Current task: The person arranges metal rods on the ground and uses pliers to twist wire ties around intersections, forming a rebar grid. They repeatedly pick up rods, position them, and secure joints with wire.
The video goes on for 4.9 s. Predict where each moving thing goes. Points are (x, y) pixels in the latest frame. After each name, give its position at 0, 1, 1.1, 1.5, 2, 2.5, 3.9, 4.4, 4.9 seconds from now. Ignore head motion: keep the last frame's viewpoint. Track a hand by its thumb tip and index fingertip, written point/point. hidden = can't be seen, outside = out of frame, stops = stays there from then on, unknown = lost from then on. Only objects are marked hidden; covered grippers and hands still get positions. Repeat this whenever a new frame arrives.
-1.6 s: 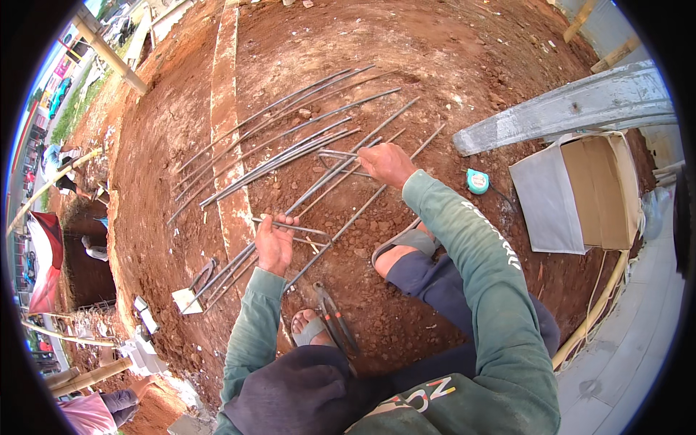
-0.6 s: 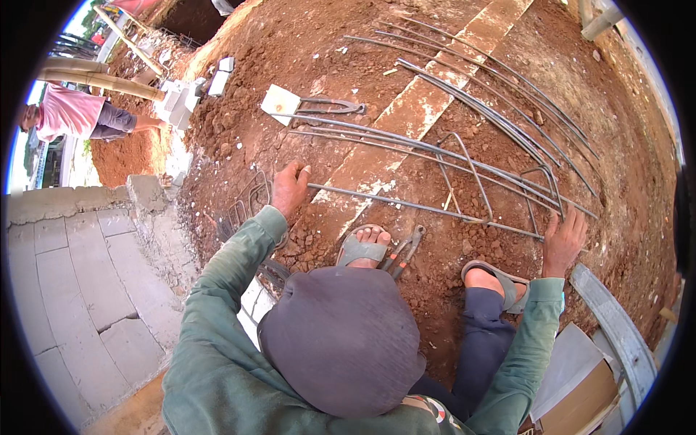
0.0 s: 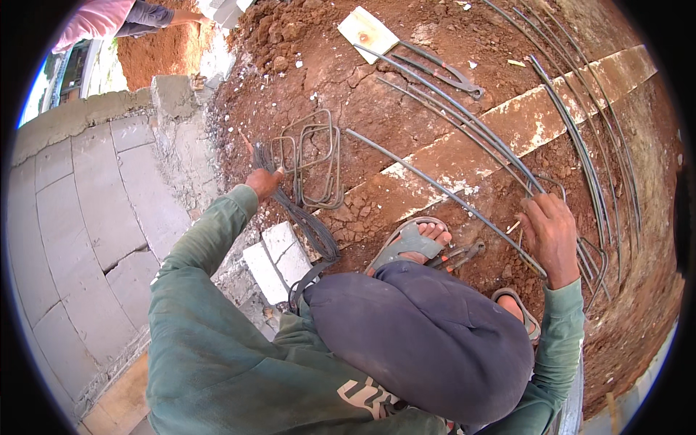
bundle of tie wire: (291, 207) (313, 214) (313, 216) (308, 219) hidden hidden hidden hidden hidden
thin piece of tie wire: hidden (363, 231) (365, 232) (569, 197) (588, 300) (562, 344) (567, 360) (567, 325) hidden
left hand: (286, 168)/(277, 188) (301, 194)/(314, 201) (298, 196)/(313, 202) (295, 202)/(303, 209) (651, 244)/(635, 231) (594, 352)/(588, 350) (572, 365)/(565, 364) (586, 253)/(579, 246) (510, 131)/(510, 123)
right hand: (526, 215)/(532, 205) (370, 233)/(374, 234) (372, 231)/(376, 234) (577, 210)/(574, 229) (583, 310)/(577, 309) (517, 351)/(527, 339) (561, 361)/(561, 347) (565, 326)/(559, 322) (587, 273)/(586, 271)

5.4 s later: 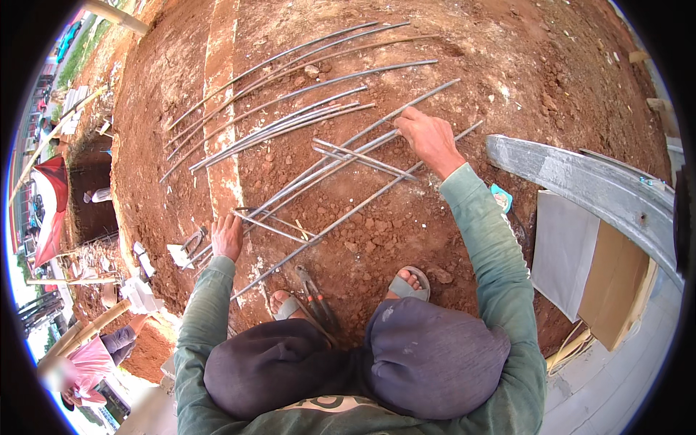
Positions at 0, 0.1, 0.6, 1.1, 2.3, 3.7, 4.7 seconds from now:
long steel rod: (298, 188) (311, 184) (375, 191) (376, 188) (368, 190) (381, 189) (380, 191)
left hand: (240, 227)/(238, 219) (245, 233)/(244, 225) (309, 246)/(309, 240) (306, 276)/(303, 265) (376, 190)/(373, 189) (392, 187)/(384, 190) (387, 190)/(378, 180)
right hand: (406, 130)/(405, 127) (421, 128)/(421, 122) (433, 160)/(432, 171) (429, 153)/(424, 164) (434, 143)/(427, 152) (419, 192)/(417, 183) (399, 187)/(396, 179)

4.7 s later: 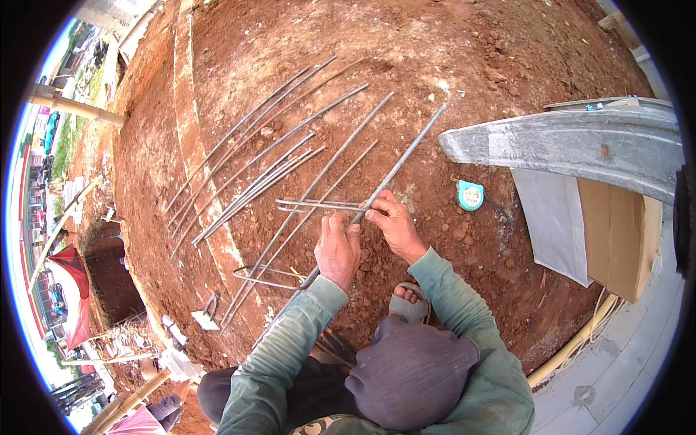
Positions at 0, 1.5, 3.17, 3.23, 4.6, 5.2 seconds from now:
long steel rod: (355, 222) (352, 219) (351, 243) (351, 244) (348, 241) (346, 240)
left hand: (351, 221)/(342, 215) (358, 213)/(361, 198) (370, 227)/(360, 222) (365, 223)/(353, 220) (383, 222)/(376, 220) (377, 205)/(372, 209)
right hand: (365, 214)/(361, 208) (375, 216)/(369, 211) (378, 216)/(380, 209) (377, 217)/(380, 208) (382, 213)/(383, 207) (389, 218)/(391, 212)

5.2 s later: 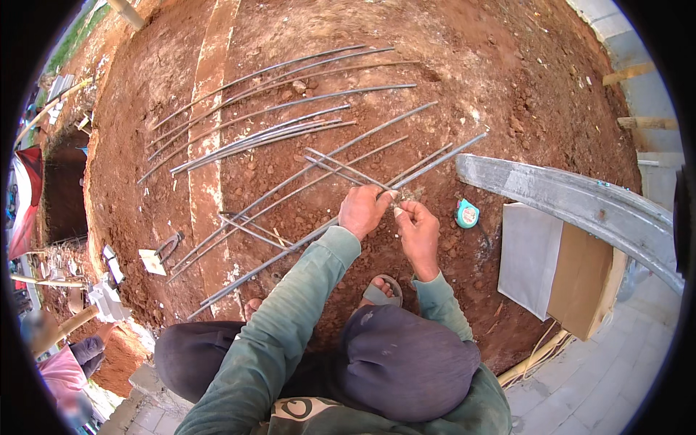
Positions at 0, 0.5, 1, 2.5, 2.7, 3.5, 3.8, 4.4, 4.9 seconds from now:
long steel rod: (341, 217) (336, 220) (324, 229) (317, 236) (317, 236) (339, 220) stops
pliers with orange and black handles: hidden hidden hidden (423, 258) (438, 245) (423, 223) (419, 237) (435, 217) (425, 232)
thin piece of tie wire: (395, 202) (403, 204) (407, 192) (393, 196) (395, 200) (399, 190) stops
left hand: (392, 194)/(381, 196) (397, 192)/(387, 199) (402, 188)/(392, 194) (419, 240)/(425, 230) (402, 215)/(395, 216) (396, 178)/(384, 197) stops
right hand: (398, 209)/(399, 204) (402, 204)/(406, 197) (410, 185)/(407, 192) (423, 246)/(424, 233) (435, 245)/(438, 245) (427, 224)/(433, 220) (416, 213)/(415, 229) (445, 227)/(452, 209) (438, 227)/(431, 245)

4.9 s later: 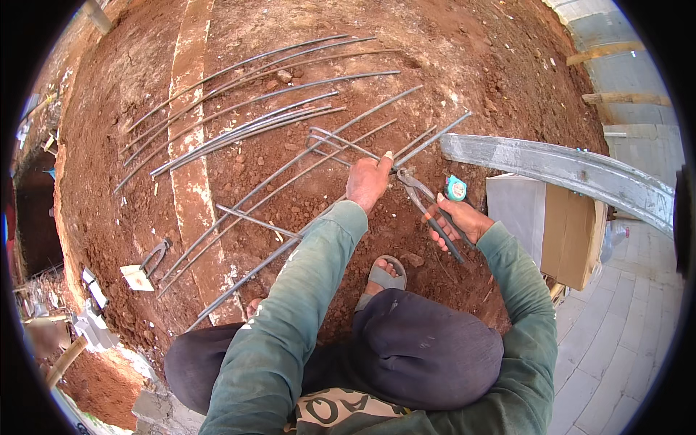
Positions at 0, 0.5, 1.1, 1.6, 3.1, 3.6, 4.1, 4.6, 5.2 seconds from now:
long steel rod: (335, 206) (333, 209) (332, 210) (335, 209) (342, 208) (342, 208) (342, 208) (342, 208) (324, 221)
pliers with orange and black handles: (427, 206) (435, 187) (427, 205) (419, 206) stops
thin piece of tie wire: hidden hidden hidden hidden hidden (397, 208) (387, 205) (350, 210) (371, 259)
left hand: (389, 156)/(380, 177) (388, 157)/(381, 179) (389, 158)/(381, 183) (389, 164)/(368, 166) (387, 207)/(384, 212) (395, 203)/(392, 212) (394, 194)/(405, 198) (323, 170)/(331, 202) (293, 249)/(290, 240)
right hand: (437, 200)/(430, 219) (455, 214)/(465, 187) (438, 237)/(447, 216) (441, 221)/(436, 230) (439, 231)/(440, 232) (401, 213)/(386, 214) (383, 220)/(374, 208) (362, 232)/(345, 241) (375, 264)/(371, 261)

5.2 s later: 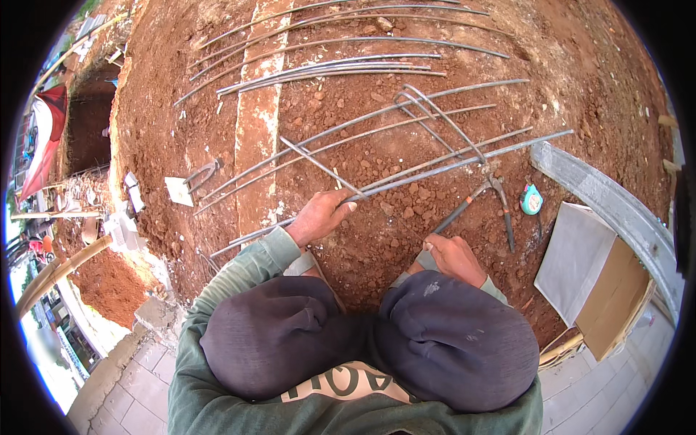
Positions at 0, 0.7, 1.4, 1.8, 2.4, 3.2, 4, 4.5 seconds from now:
rectangular steel stirrup: (321, 166) (318, 174) (318, 176) (319, 178) (317, 180) (314, 186) (309, 183) (306, 192)
thin piece of tie wire: (426, 241) (379, 200) (363, 201) (362, 203) (371, 201) (360, 202) (361, 199) (365, 208)
left hand: (350, 204)/(351, 194) (364, 196)/(347, 202) (360, 196)/(343, 199) (342, 200)/(339, 177) (353, 226)/(372, 202) (348, 212)/(341, 197) (347, 185)/(350, 186) (359, 206)/(353, 204)
right hand: (429, 248)/(425, 243) (385, 213)/(377, 201) (362, 203)/(359, 196) (362, 204)/(360, 199) (364, 203)/(360, 198) (356, 205)/(362, 199) (359, 205)/(366, 200) (366, 213)/(368, 202)

